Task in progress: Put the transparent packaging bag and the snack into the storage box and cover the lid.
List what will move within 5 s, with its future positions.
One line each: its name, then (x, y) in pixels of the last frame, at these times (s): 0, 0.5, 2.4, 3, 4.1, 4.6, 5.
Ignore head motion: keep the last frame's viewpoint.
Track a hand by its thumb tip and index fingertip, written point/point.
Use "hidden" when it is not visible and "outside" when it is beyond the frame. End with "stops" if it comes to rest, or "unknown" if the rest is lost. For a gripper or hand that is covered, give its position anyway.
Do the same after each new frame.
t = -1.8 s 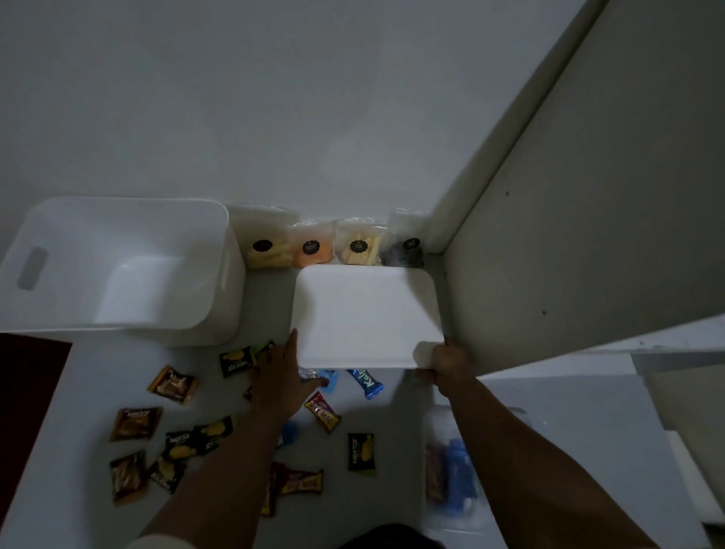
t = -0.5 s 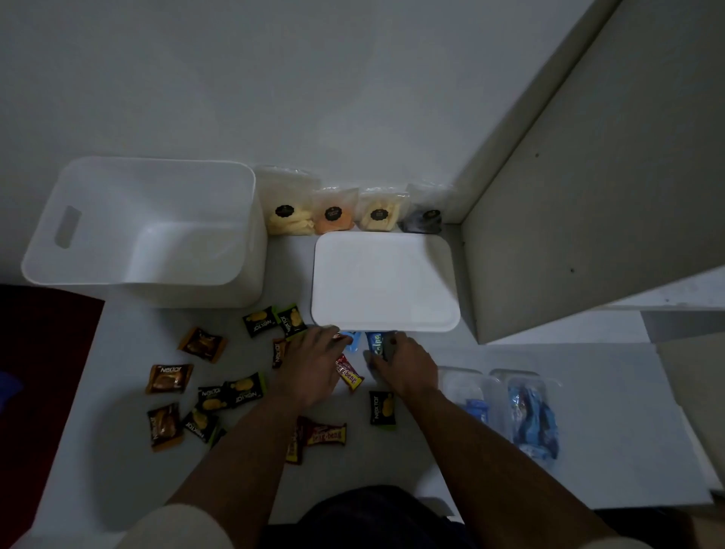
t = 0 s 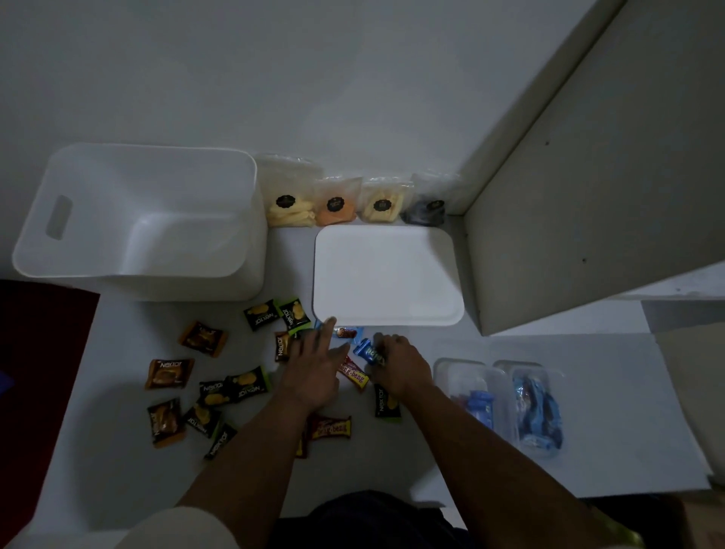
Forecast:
clear bag of yellow snacks: (290, 201) (290, 201) (315, 199) (291, 160) (168, 203) (132, 189) (139, 206)
clear bag of orange snacks: (336, 204) (336, 204) (344, 205) (345, 176) (193, 210) (184, 215) (187, 219)
bunch of red and blue snack packets: (357, 374) (354, 373) (347, 388) stops
left hand: (330, 374)/(346, 341) (326, 355)/(329, 337) (294, 195)/(294, 202) (266, 140)/(257, 141) (121, 190)/(116, 190) (110, 183)/(67, 202) (196, 166)/(209, 162)
right hand: (366, 369)/(375, 349) (346, 348)/(350, 329) (363, 204)/(366, 205) (363, 164)/(372, 176) (196, 199)/(191, 203) (182, 198)/(202, 195) (296, 192)/(284, 184)

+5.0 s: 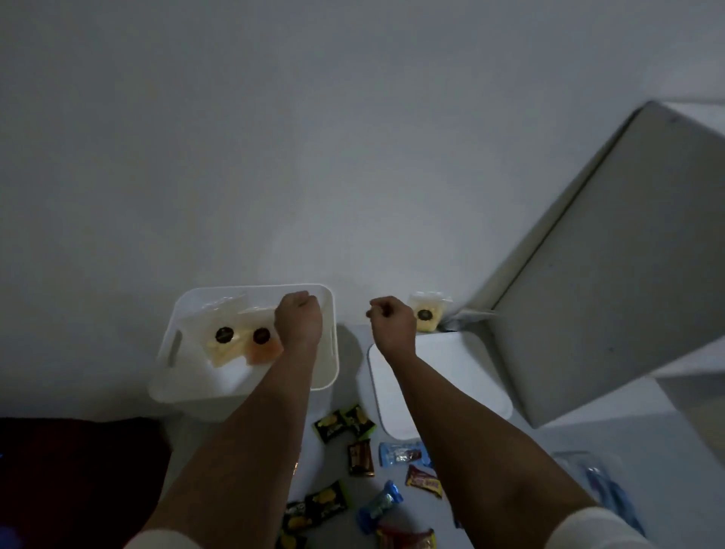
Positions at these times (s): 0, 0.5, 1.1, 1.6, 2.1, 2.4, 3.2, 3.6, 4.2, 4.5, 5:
clear bag of pale yellow sticks: (427, 314) (427, 314) (424, 312) (371, 289) (243, 315) (250, 329) (255, 359) stops
clear bag of dark snacks: (468, 318) (468, 318) (460, 312) (421, 288) (302, 306) (292, 319) (294, 338) (293, 333) (291, 327) stops
clear tub of light blue packets: (600, 489) (600, 489) (600, 489) (600, 489) (600, 489) (600, 489) (600, 489) (600, 489) (600, 489) (592, 502) (596, 484)
clear tub of blue and red packets: hidden (532, 510) (532, 510) (532, 510) (532, 510) (532, 510) (532, 510) (532, 510) (532, 510) (532, 510) (547, 518)
left hand: (307, 301)/(311, 297) (424, 315)/(406, 307) (417, 306)/(418, 310) (351, 287)/(357, 287) (208, 326)/(215, 318) (220, 327)/(222, 325) (232, 327)/(214, 324) (316, 332)/(317, 330) (530, 473)/(513, 464) (540, 517)/(516, 501) (547, 497)/(539, 527)
right hand: (378, 313)/(368, 308) (479, 335)/(493, 334) (473, 307)/(472, 301) (439, 284)/(434, 281) (310, 301)/(301, 303) (303, 305)/(298, 313) (295, 328)/(304, 330) (380, 338)/(374, 333) (620, 469)/(614, 456) (638, 513)/(646, 515) (650, 504)/(653, 504)

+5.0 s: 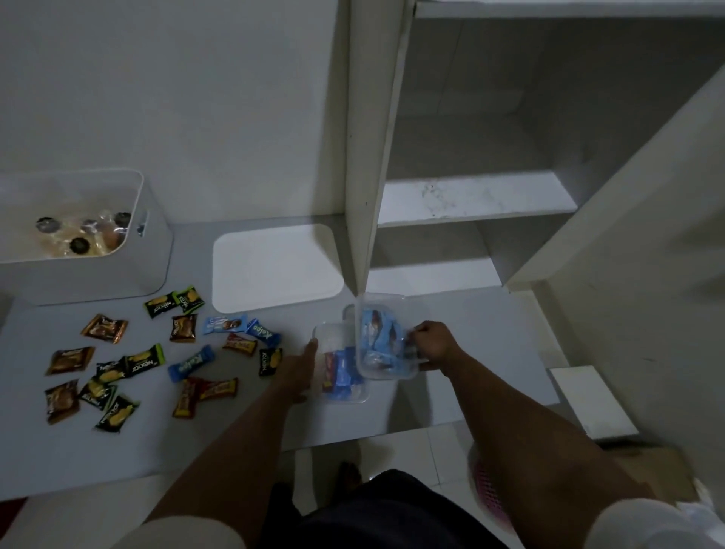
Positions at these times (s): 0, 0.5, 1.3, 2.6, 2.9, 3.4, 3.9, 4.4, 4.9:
clear tub of light blue packets: (386, 337) (341, 357) (226, 261) (109, 235) (102, 237) (108, 237) stops
clear tub of blue and red packets: (339, 366) (341, 387) (234, 300) hidden hidden hidden hidden hidden hidden
bunch of black-green and brown snack packets: (100, 385) (100, 385) (100, 385) (100, 385) (100, 385) (100, 385) (98, 389) (122, 385) (137, 390)
bunch of red and blue snack packets: (227, 362) (227, 362) (227, 362) (227, 362) (227, 362) (227, 362) (221, 367) (206, 369) (205, 382)
left hand: (316, 340)/(316, 367) (326, 355)/(320, 373) (196, 256)/(187, 265) (86, 259)/(82, 264) (79, 232)/(74, 236) (35, 273)/(38, 283) (99, 426)/(73, 365) (127, 418)/(123, 364) (136, 408)/(135, 369)
right hand: (409, 343)/(409, 342) (364, 357)/(370, 352) (247, 254)/(257, 240) (78, 268)/(116, 224) (83, 251)/(106, 236) (153, 253)/(165, 262) (162, 412)/(218, 348) (145, 410)/(164, 359) (155, 400)/(176, 380)

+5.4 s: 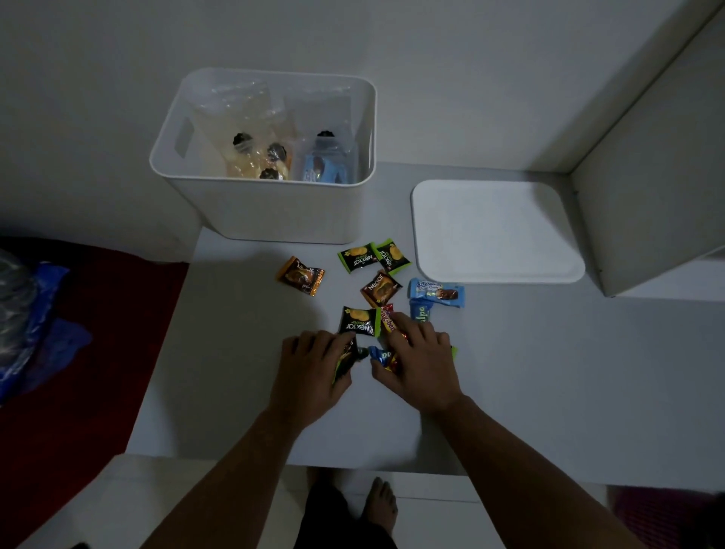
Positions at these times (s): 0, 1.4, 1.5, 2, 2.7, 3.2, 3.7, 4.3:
bunch of black-green and brown snack packets: (343, 355) (347, 370) (347, 362) (297, 183) (230, 160) (261, 182) stops
bunch of red and blue snack packets: (397, 343) (398, 339) (401, 335) (372, 158) (244, 163) (253, 181) stops
small bunch of brown and light blue snack packets: (407, 290) (407, 290) (407, 290) (407, 290) (407, 290) (407, 290) (407, 290) (382, 293)
left hand: (345, 373)/(344, 342) (346, 389)/(342, 369) (347, 381)/(341, 362) (294, 195)/(287, 172) (220, 122)/(219, 142) (225, 89)/(227, 118) (329, 279)/(318, 262) (355, 323)/(334, 271)
right hand: (376, 360)/(390, 339) (390, 349)/(397, 335) (395, 345)/(402, 334) (355, 173)/(370, 170) (223, 131)/(235, 141) (302, 96)/(293, 91) (463, 264)/(460, 258) (368, 305)/(387, 252)

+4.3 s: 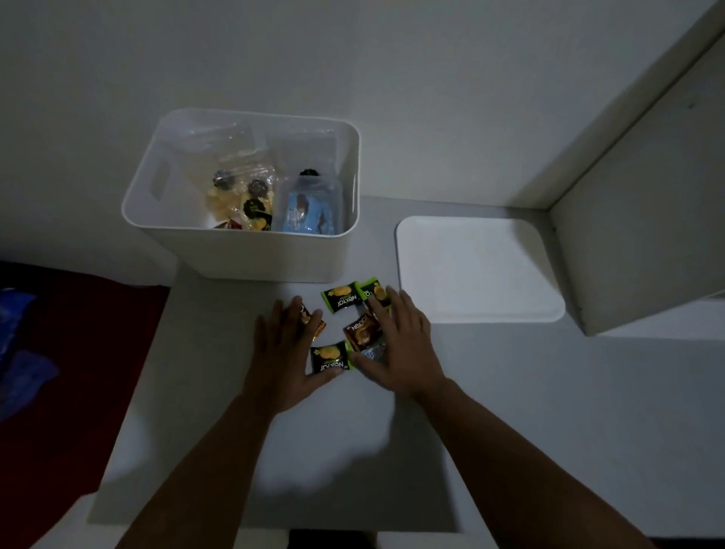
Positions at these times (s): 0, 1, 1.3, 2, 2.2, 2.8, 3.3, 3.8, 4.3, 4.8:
white box lid: (478, 268) (478, 268) (478, 268) (478, 268) (478, 268) (478, 268) (478, 268) (479, 272) (479, 282) (504, 247)
small bunch of green and orange snack packets: (326, 332) (327, 336) (322, 342) (292, 214) (216, 106) (200, 223) stops
small bunch of brown and light blue snack packets: (367, 334) (362, 346) (360, 342) (373, 224) (315, 120) (263, 198) (231, 244) (231, 244) (231, 244) hidden
left hand: (339, 370)/(317, 314) (329, 346)/(320, 332) (325, 353)/(324, 335) (295, 219)/(285, 207) (219, 96)/(208, 99) (194, 138)/(191, 156) (405, 136)/(401, 148) (449, 253)/(415, 242) (449, 259)/(404, 255) (455, 209)/(437, 190)
right hand: (352, 353)/(372, 297) (348, 343)/(364, 333) (345, 341)/(360, 333) (347, 213)/(372, 224) (268, 91)/(295, 109) (250, 145)/(262, 145) (447, 163)/(449, 163) (532, 258)/(546, 255) (525, 285)/(553, 290) (577, 263)/(584, 285)

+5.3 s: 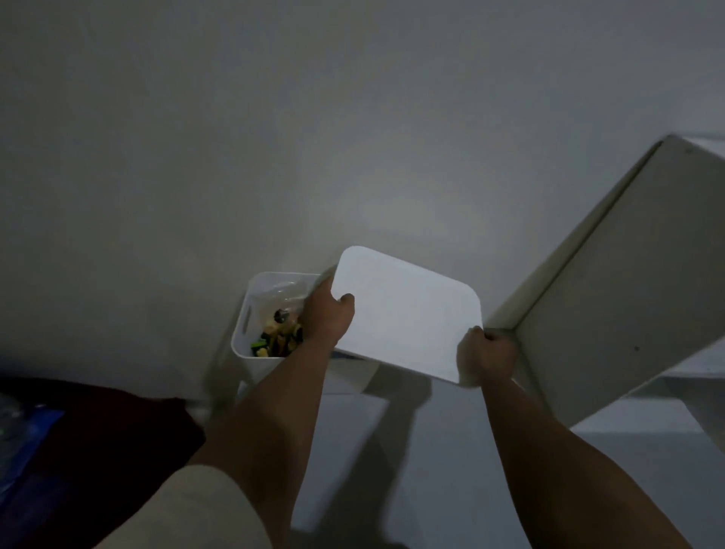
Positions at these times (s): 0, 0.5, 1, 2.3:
white box lid: (406, 315) (305, 306) (309, 311) (312, 313)
left hand: (346, 297)/(343, 277) (239, 305)/(243, 297) (244, 312)/(250, 302) (243, 312)/(241, 302)
right hand: (474, 331)/(468, 341) (381, 314)/(380, 310) (383, 323)/(382, 318) (380, 320)/(383, 314)

